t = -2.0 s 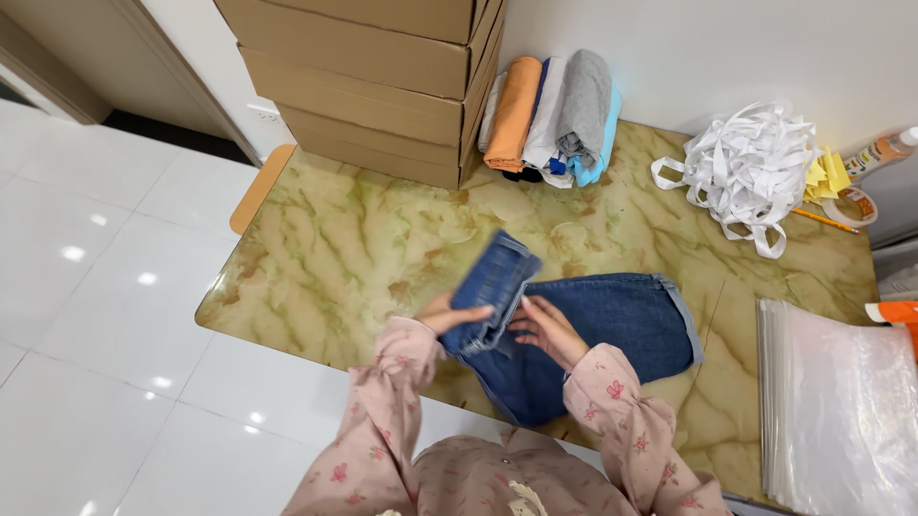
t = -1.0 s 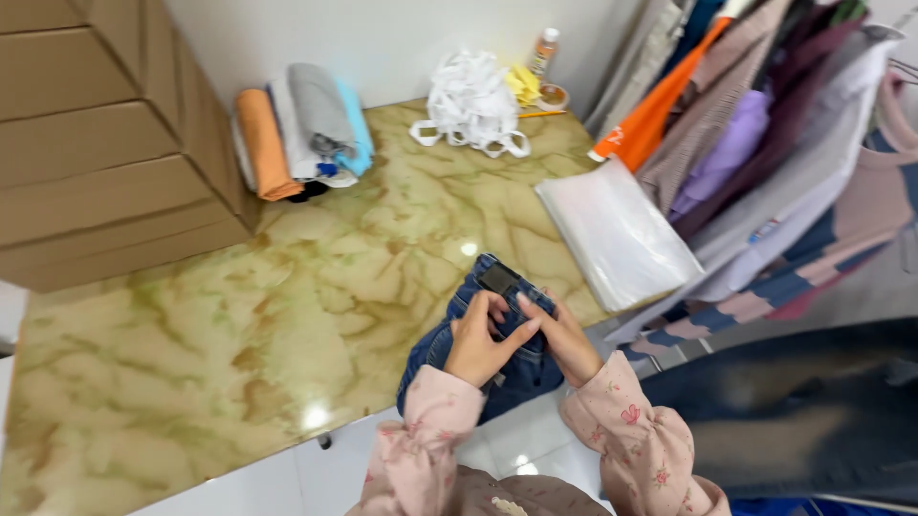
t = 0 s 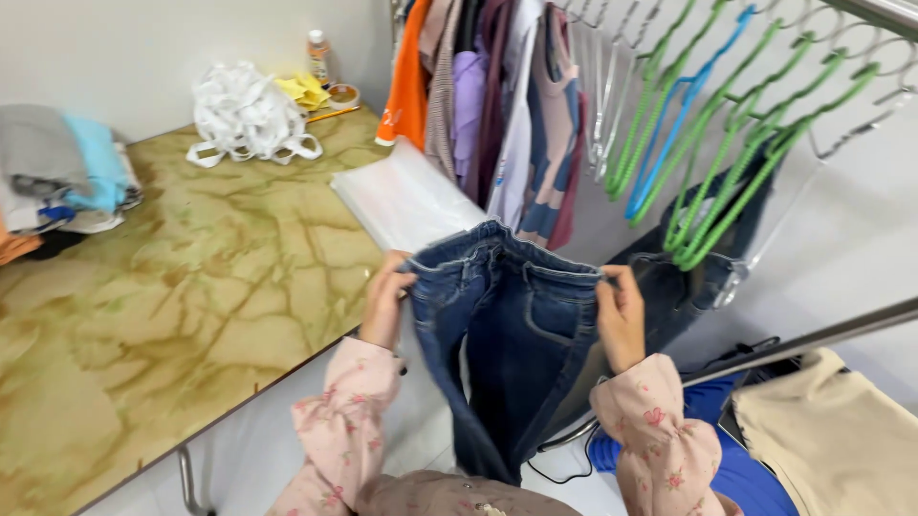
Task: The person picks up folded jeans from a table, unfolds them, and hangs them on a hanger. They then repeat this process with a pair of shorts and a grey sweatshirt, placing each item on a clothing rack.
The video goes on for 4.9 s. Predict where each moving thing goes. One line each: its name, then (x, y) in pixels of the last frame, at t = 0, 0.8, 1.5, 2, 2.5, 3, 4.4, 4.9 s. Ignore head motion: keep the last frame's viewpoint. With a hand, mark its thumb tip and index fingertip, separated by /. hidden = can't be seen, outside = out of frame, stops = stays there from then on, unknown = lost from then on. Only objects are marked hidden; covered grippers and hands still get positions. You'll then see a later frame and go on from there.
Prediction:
blue denim shorts: (505, 337) (517, 308) (471, 271) (473, 264) (470, 267) (473, 250) (451, 322) (445, 352)
silver wire hanger: (608, 93) (608, 93) (608, 93) (618, 103) (597, 94) (609, 77) (414, 227) (414, 234)
left hand: (413, 275)/(416, 273) (420, 225)/(419, 226) (383, 202)/(380, 206) (396, 209)/(393, 214) (393, 209)/(388, 216) (394, 213)/(390, 220) (321, 233)/(287, 214) (316, 233)/(304, 232)
right hand: (606, 285)/(600, 274) (657, 280)/(649, 274) (586, 205)/(594, 194) (592, 193)/(623, 192) (577, 181)/(572, 181) (603, 162)/(582, 167) (579, 310)/(572, 330) (570, 341)/(567, 352)

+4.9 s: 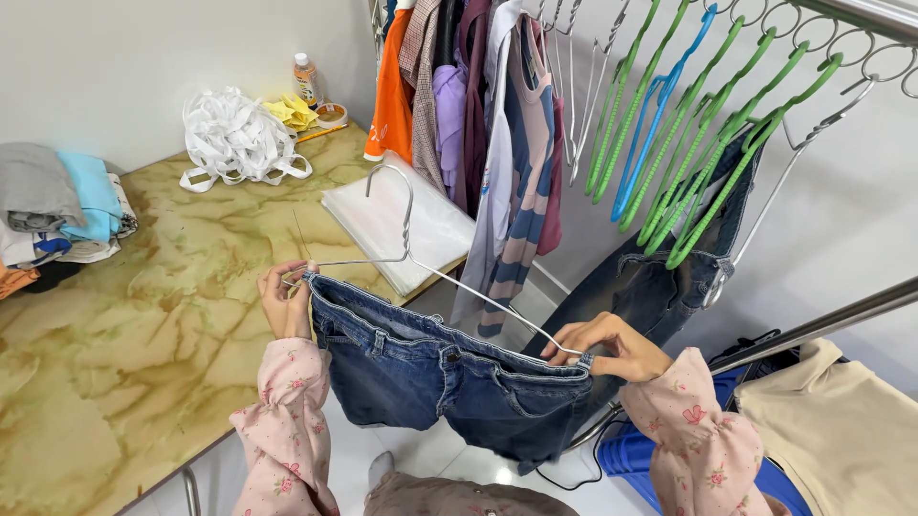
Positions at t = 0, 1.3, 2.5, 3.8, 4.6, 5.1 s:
blue denim shorts: (448, 380) (451, 355) (512, 382) (501, 371) (532, 370) (522, 349)
silver wire hanger: (409, 265) (461, 253) (560, 273) (537, 264) (559, 257) (561, 231)
left hand: (313, 262)/(301, 261) (302, 260)/(312, 261) (379, 340)/(393, 325) (390, 281)/(388, 277) (414, 291)/(418, 287) (406, 278)/(413, 269)
right hand: (575, 366)/(572, 376) (597, 335)/(581, 333) (703, 296)/(718, 342) (649, 324)/(637, 331) (689, 305)/(677, 316) (686, 281)/(680, 294)

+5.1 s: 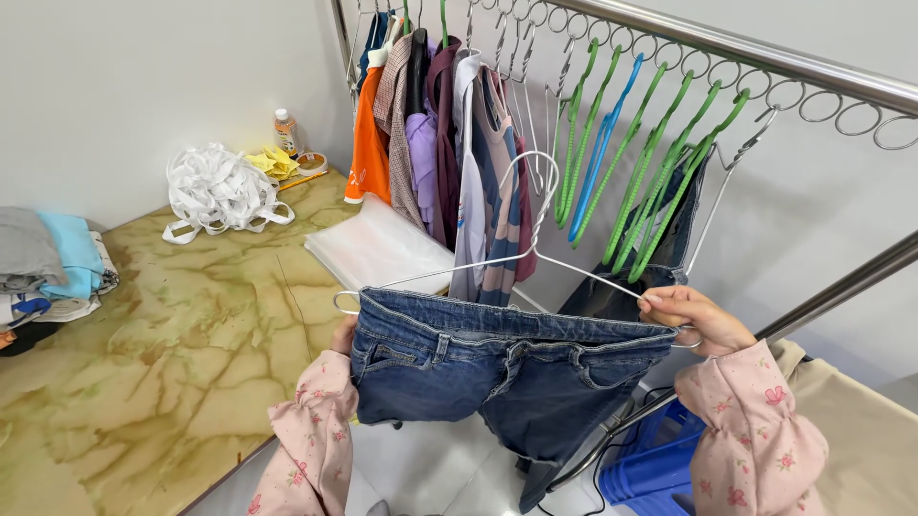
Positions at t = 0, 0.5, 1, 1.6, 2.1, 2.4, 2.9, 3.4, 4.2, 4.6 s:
blue denim shorts: (505, 376) (498, 370) (593, 404) (537, 375) (561, 360) (563, 352) (524, 303) (506, 288) (497, 255) (507, 252)
silver wire hanger: (531, 258) (535, 244) (536, 278) (558, 238) (565, 233) (557, 219) (538, 196) (523, 187) (540, 103) (540, 119)
silver wire hanger: (532, 129) (532, 129) (532, 129) (532, 129) (532, 129) (536, 119) (524, 106) (516, 85) (477, 50) (460, 44)
left hand: (389, 314)/(395, 305) (380, 284)/(386, 272) (500, 239)/(507, 241) (539, 175)/(538, 179) (560, 171)/(551, 190) (538, 183)/(538, 200) (506, 172)/(507, 195) (511, 157)/(510, 170) (487, 163)/(487, 180) (481, 176)/(482, 196)
right hand: (650, 296)/(647, 309) (655, 295)/(651, 307) (587, 321)/(579, 324) (590, 295)/(582, 294) (584, 298)/(574, 294) (573, 288)/(565, 285) (543, 261)/(541, 258) (518, 227)/(518, 229) (528, 153)/(528, 153) (523, 163)/(530, 164)

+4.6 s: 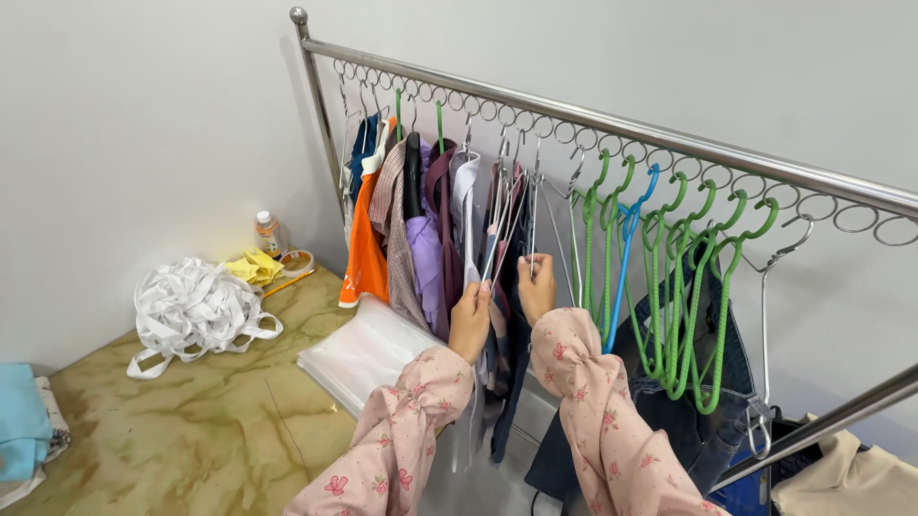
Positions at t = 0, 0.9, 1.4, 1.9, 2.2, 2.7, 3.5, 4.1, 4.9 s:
silver wire hanger: (501, 226) (342, 353) outside (82, 408) outside outside (271, 460) outside outside
grey sweatshirt: hidden outside outside outside outside outside (316, 442) outside outside
left hand: (484, 284)/(486, 305) (342, 441)/(362, 463) outside (37, 513)/(52, 508) outside outside outside/(247, 490) (351, 498)/(356, 484) outside/(361, 504)
right hand: (522, 260)/(529, 260) (422, 379)/(431, 349) (261, 439)/(270, 442) (170, 369)/(188, 359) (157, 376)/(158, 396) (146, 393)/(143, 410) (316, 450)/(334, 429) (440, 462)/(445, 458) (411, 507)/outside

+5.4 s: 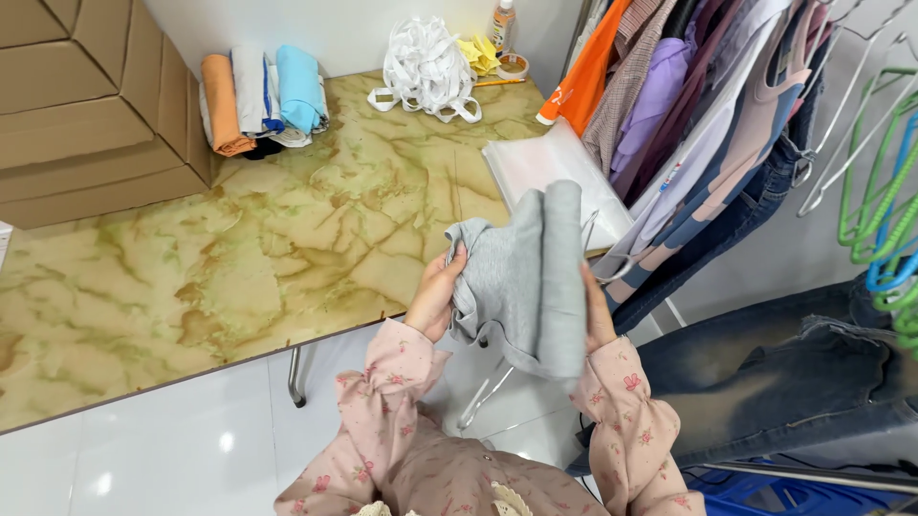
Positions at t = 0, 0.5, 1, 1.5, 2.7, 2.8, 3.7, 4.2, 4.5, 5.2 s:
silver wire hanger: (581, 287) (486, 375) (595, 253) (549, 244) (560, 265) (578, 268) (586, 277) (607, 302) (577, 313) (588, 296)
grey sweatshirt: (528, 280) (490, 278) (497, 308) (552, 346) (543, 319) (536, 320) (576, 320) (537, 307) (517, 325) (552, 336)
left hand: (463, 241)/(476, 246) (366, 218)/(383, 224) (417, 255)/(389, 243) (539, 289)/(536, 263) (518, 246)/(512, 238) (504, 236)/(502, 233) (535, 279)/(538, 263) (521, 241)/(528, 250) (537, 258)/(540, 267) (545, 292)/(532, 291)
right hand: (552, 270)/(552, 271) (601, 245)/(580, 252) (580, 233)/(558, 236) (534, 255)/(529, 255) (569, 270)/(560, 271) (600, 261)/(589, 287) (596, 271)/(602, 287) (635, 264)/(614, 287) (546, 315)/(558, 286) (554, 298)/(558, 296)

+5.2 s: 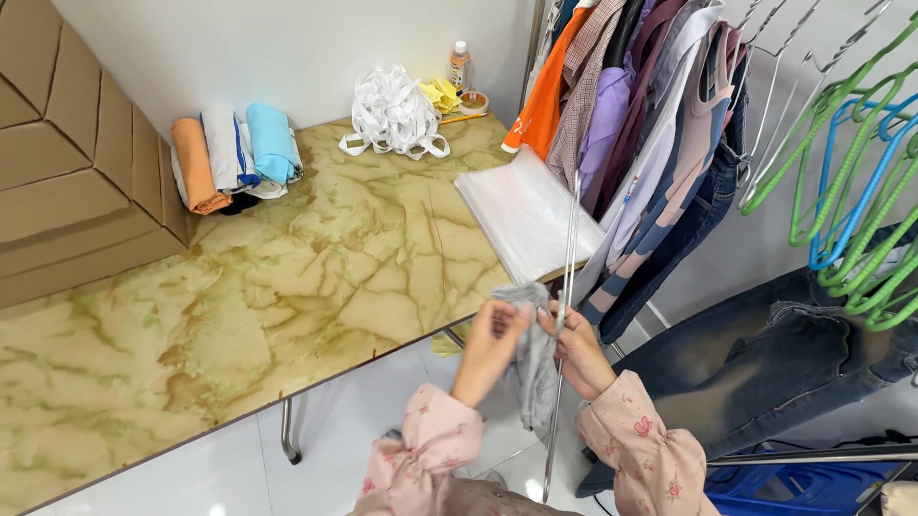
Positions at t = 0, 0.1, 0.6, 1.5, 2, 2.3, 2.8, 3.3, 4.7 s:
silver wire hanger: (564, 308) (562, 316) (576, 298) (645, 250) (628, 249) (547, 293) (581, 289) (579, 286) (536, 311)
grey sweatshirt: (534, 351) (537, 345) (546, 311) (474, 334) (489, 371) (506, 363) (529, 329) (536, 333) (522, 352)
left hand: (522, 309)/(510, 310) (555, 315)/(532, 316) (536, 286)/(550, 296) (497, 279)/(486, 295) (521, 303)/(509, 316) (533, 276)/(525, 299) (434, 261)/(430, 286) (436, 258)/(416, 308) (490, 313)/(469, 320)
right hand: (532, 315)/(536, 312) (535, 320)/(538, 326) (546, 321)/(548, 311) (659, 247)/(642, 292) (634, 251)/(615, 293) (559, 296)/(562, 333) (605, 281)/(615, 300) (612, 266)/(622, 289) (563, 317)/(557, 295)

